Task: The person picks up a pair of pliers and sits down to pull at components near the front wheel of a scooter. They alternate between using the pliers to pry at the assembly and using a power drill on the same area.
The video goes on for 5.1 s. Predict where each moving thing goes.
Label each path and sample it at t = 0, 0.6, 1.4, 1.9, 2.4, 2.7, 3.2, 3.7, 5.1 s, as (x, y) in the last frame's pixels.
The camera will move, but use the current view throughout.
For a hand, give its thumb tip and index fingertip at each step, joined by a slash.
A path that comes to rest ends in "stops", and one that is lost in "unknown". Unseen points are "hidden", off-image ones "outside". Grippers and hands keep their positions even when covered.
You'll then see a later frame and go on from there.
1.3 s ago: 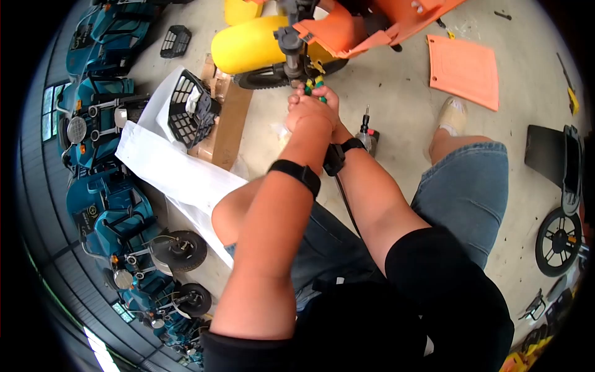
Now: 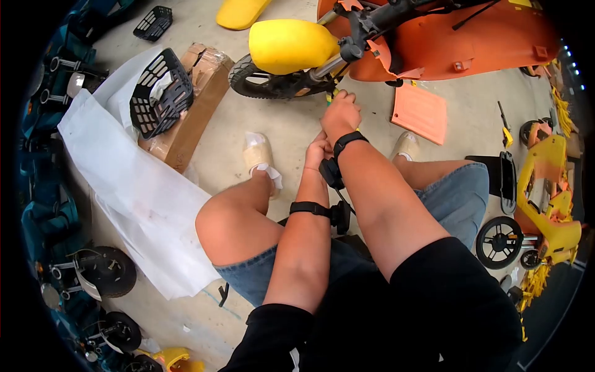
green and yellow pliers: (330, 100) (329, 105) (323, 101) (334, 98) (343, 88) (342, 93) (339, 102) (343, 99) hidden
left hand: (329, 147)/(334, 124) (319, 107)/(336, 106) (326, 110)/(322, 109) (329, 108)/(334, 111) (333, 84)/(347, 82) (333, 79)/(350, 73) (337, 94)/(348, 97) (347, 89)/(349, 92) (320, 108)/(308, 107)
right hand: (329, 116)/(346, 99) (324, 114)/(341, 109) (314, 116)/(316, 113) (336, 113)/(347, 104) (352, 100)/(346, 80) (359, 97)/(346, 74) (344, 126)/(358, 109) (353, 122)/(366, 107) (317, 115)/(310, 109)

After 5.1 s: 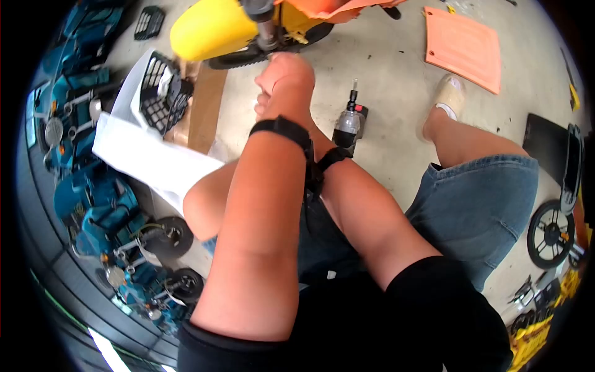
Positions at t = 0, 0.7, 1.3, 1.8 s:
green and yellow pliers: hidden (320, 59) (312, 59) (326, 47)
scooter front wheel with yellow fender: (221, 32) (226, 28) (223, 20) (228, 21)
left hand: (295, 70)/(285, 70) (181, 66)/(200, 69) (165, 24)/(184, 23) (171, 32)/(188, 24)
right hand: (272, 91)/(264, 86) (333, 98)/(344, 98) (327, 92)/(342, 54) (358, 77)/(348, 28)

